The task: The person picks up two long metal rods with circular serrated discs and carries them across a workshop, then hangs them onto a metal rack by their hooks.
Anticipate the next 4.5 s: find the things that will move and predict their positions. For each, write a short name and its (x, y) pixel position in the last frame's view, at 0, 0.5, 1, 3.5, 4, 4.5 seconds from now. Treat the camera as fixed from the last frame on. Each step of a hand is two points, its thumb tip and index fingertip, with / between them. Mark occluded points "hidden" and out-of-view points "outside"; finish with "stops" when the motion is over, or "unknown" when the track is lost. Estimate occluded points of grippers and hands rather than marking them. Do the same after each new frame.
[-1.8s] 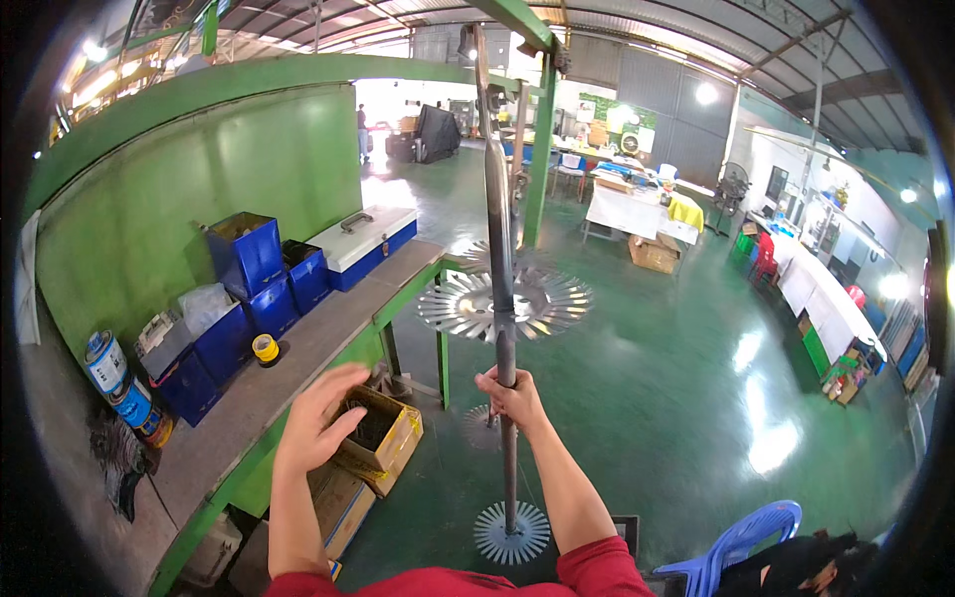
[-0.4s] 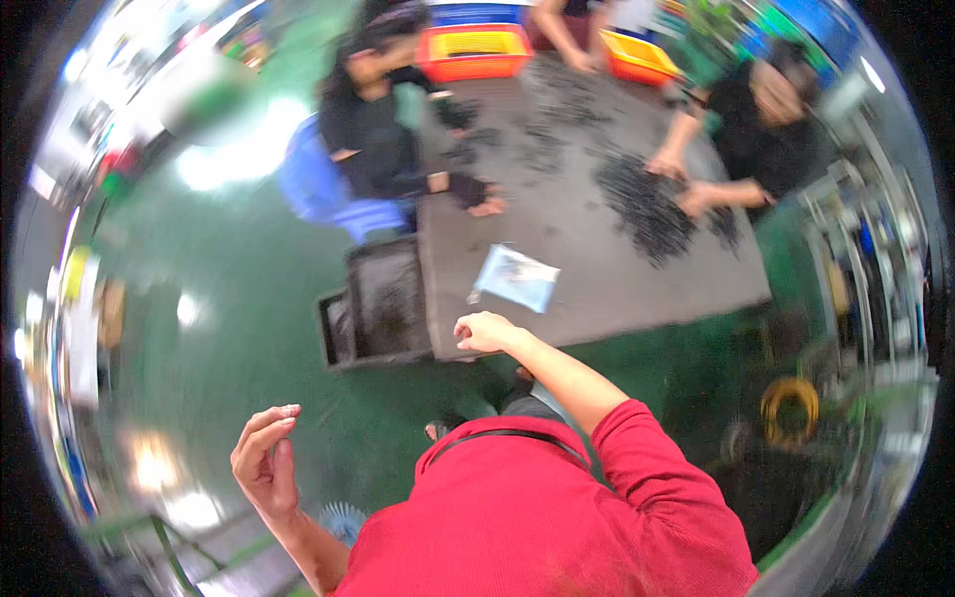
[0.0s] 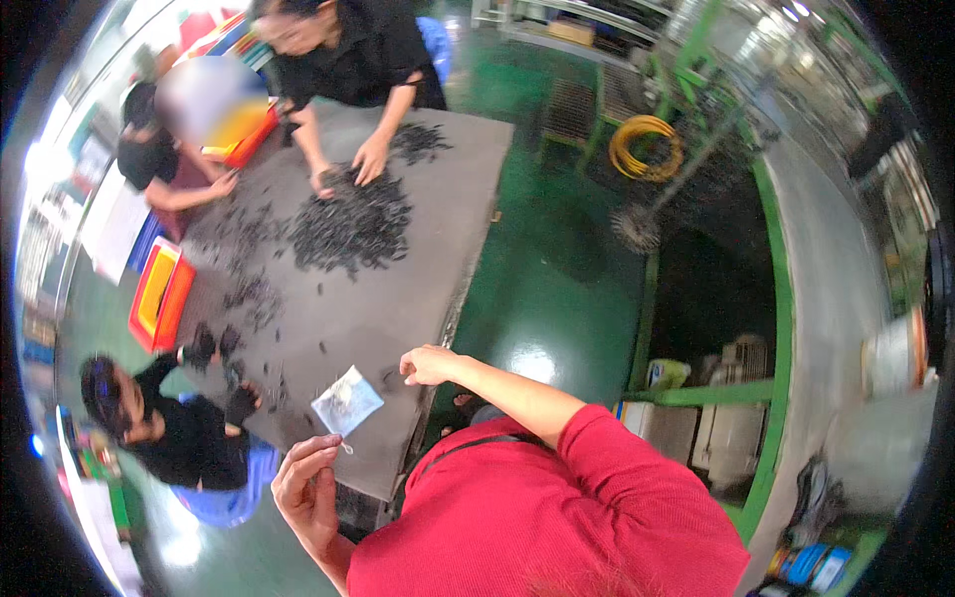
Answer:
metal disc rod strung with black parts: (689, 167) (689, 167) (708, 141) hidden (132, 347) (133, 167)
left hand: (329, 466)/(331, 453) (363, 344)/(375, 328) (527, 187)/(538, 175) (442, 443)/(440, 434) (291, 593)/(257, 596) unknown
right hand: (408, 383)/(405, 370) (704, 184)/(703, 175) (756, 44)/(757, 49) unknown

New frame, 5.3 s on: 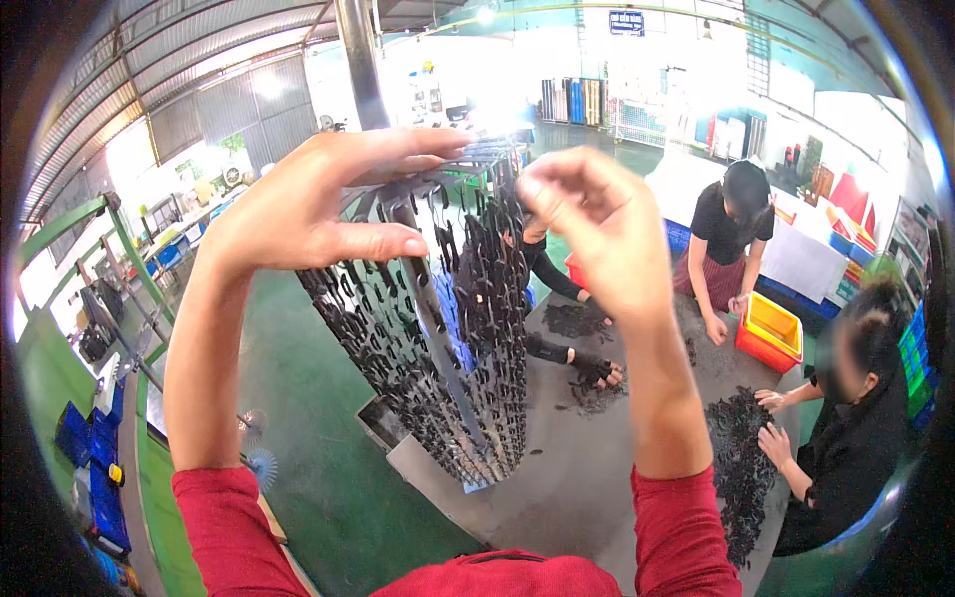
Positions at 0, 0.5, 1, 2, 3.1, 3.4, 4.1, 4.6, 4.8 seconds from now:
metal disc rod strung with black parts: (430, 313) (470, 303) (468, 299) (482, 306) (485, 306) (496, 311) (486, 320) stops
left hand: (424, 263)/(457, 134) (476, 256)/(505, 161) (471, 234)/(504, 168) (483, 229)/(511, 143) (493, 216)/(521, 164) (523, 220)/(561, 165) (547, 227)/(560, 174) (524, 220)/(546, 167) (513, 216)/(543, 161)
right hand: (528, 183)/(532, 176) (523, 211)/(521, 213) (542, 186)/(518, 204) (556, 209)/(557, 196) (581, 174)/(567, 203) (600, 174)/(581, 203) (605, 178)/(582, 199) stops

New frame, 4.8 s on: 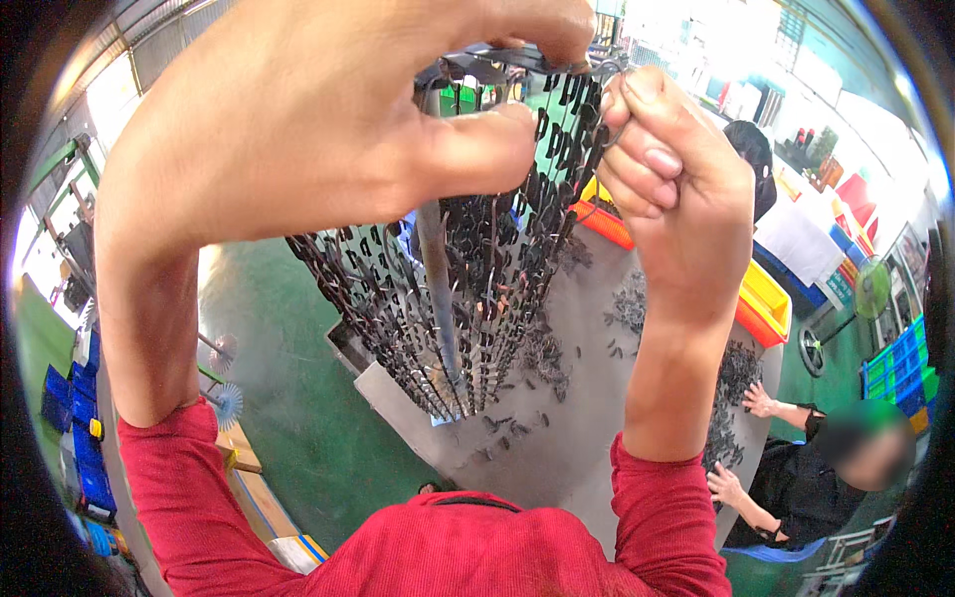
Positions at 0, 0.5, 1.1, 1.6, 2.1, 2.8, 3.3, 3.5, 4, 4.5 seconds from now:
metal disc rod strung with black parts: (436, 269) (452, 269) (462, 239) (456, 241) (433, 238) (412, 225) (433, 226) (440, 239) (426, 241) (415, 227)
left hand: (486, 104)/(544, 34) (496, 111)/(568, 42) (465, 98)/(529, 28) (405, 98)/(521, 17) (481, 76)/(512, 31) (446, 71)/(489, 27) (463, 57)/(516, 26) (491, 56)/(549, 32) (443, 55)/(495, 21) (446, 64)/(510, 25)
right hand: (639, 78)/(604, 101) (637, 85)/(618, 119) (664, 174)/(669, 162) (566, 103)/(562, 87) (569, 78)/(572, 71) (545, 70)/(547, 68) (586, 64)/(585, 69) (595, 65)/(594, 69) (635, 125)/(642, 105) (520, 104)/(525, 87)

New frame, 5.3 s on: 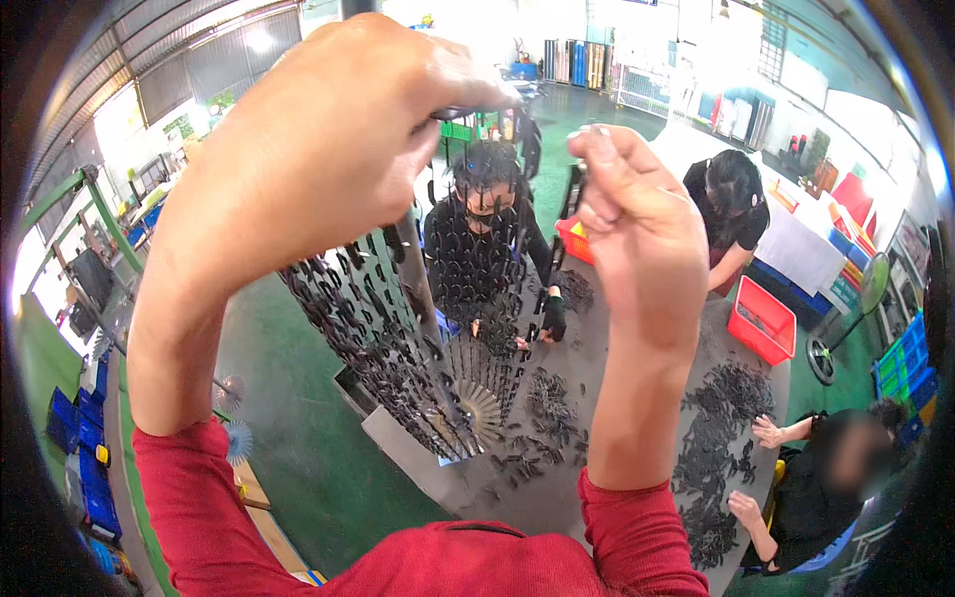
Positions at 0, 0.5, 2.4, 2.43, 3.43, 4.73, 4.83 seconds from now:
metal disc rod strung with black parts: (416, 291) (428, 297) (414, 314) (418, 316) (429, 308) (419, 298) (417, 298)
left hand: (416, 121)/(493, 91) (402, 127)/(491, 82) (403, 130)/(482, 96) (401, 131)/(479, 96) (472, 143)/(544, 87) (450, 125)/(518, 93) (442, 124)/(510, 95)
right hand: (594, 137)/(564, 147) (555, 175)/(562, 165) (535, 160)/(524, 153) (540, 159)/(524, 153) (550, 167)/(556, 157) (528, 127)/(526, 131) (526, 122)/(521, 135)

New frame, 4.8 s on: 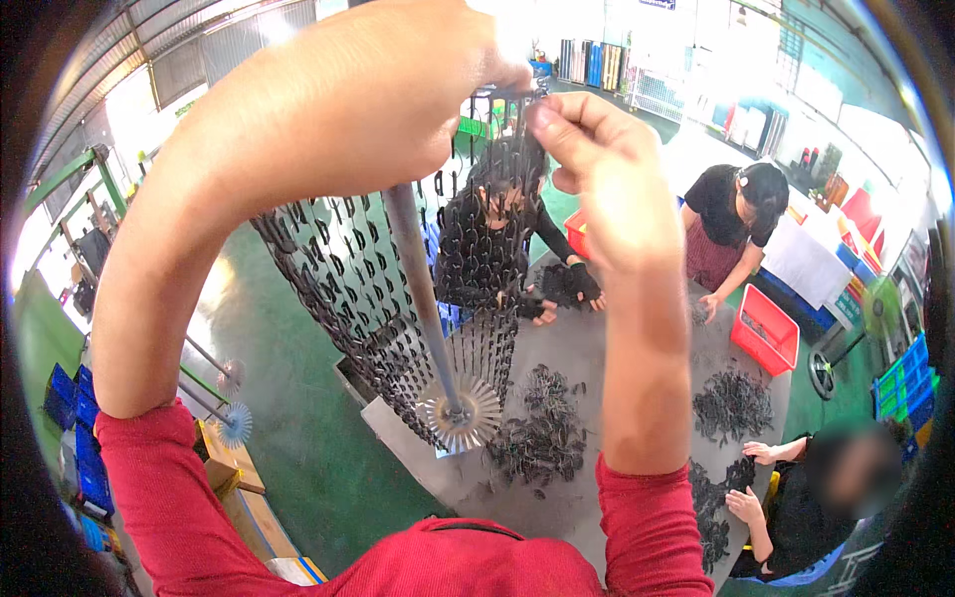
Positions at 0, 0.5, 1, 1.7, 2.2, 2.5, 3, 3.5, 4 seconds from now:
metal disc rod strung with black parts: (416, 276) (426, 278) (434, 267) (431, 272) (436, 275) (437, 279) (440, 266) (443, 265) (427, 270)
wire strand of black parts: (530, 246) (577, 299) hidden hidden hidden hidden hidden hidden hidden
wire strand of black parts: hidden hidden hidden (544, 263) (552, 265) (577, 277) (588, 356) hidden hidden
left hand: (450, 105)/(520, 80) (479, 88)/(572, 83) (454, 98)/(540, 57) (446, 107)/(514, 81) (465, 105)/(546, 83) (451, 103)/(496, 103) (421, 96)/(516, 66) (480, 114)/(549, 63) (457, 100)/(503, 64)
right hand: (535, 109)/(531, 122) (662, 166)/(635, 162) (543, 144)/(554, 124) (549, 118)/(538, 136) (568, 111)/(557, 121) (632, 114)/(614, 121) (618, 254)/(626, 237) (636, 261)/(633, 249) (523, 134)/(534, 132)

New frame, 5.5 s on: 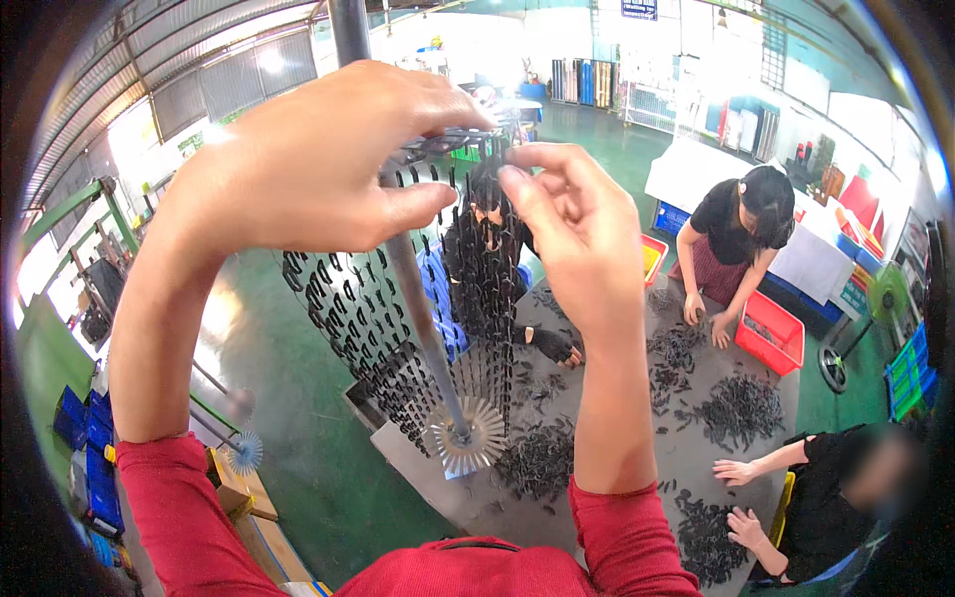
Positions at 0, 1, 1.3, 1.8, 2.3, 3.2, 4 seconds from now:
metal disc rod strung with black parts: (418, 306) (412, 296) (407, 295) (408, 294) (402, 295) (403, 303) (412, 297)
wire strand of black parts: (509, 306) (538, 290) (578, 320) hidden hidden hidden hidden
wire strand of black parts: hidden hidden hidden (503, 275) (570, 282) hidden hidden
left hand: (416, 171)/(475, 121) (420, 157)/(495, 132) (405, 147)/(477, 119) (396, 157)/(435, 125) (390, 153)/(458, 126) (395, 154)/(466, 122) (416, 137)/(471, 113)
right hand: (519, 178)/(526, 168) (598, 164)/(570, 172) (602, 233)/(603, 245) (501, 146)/(491, 159) (634, 158)/(606, 173) (614, 156)/(591, 172) (542, 138)/(527, 153)

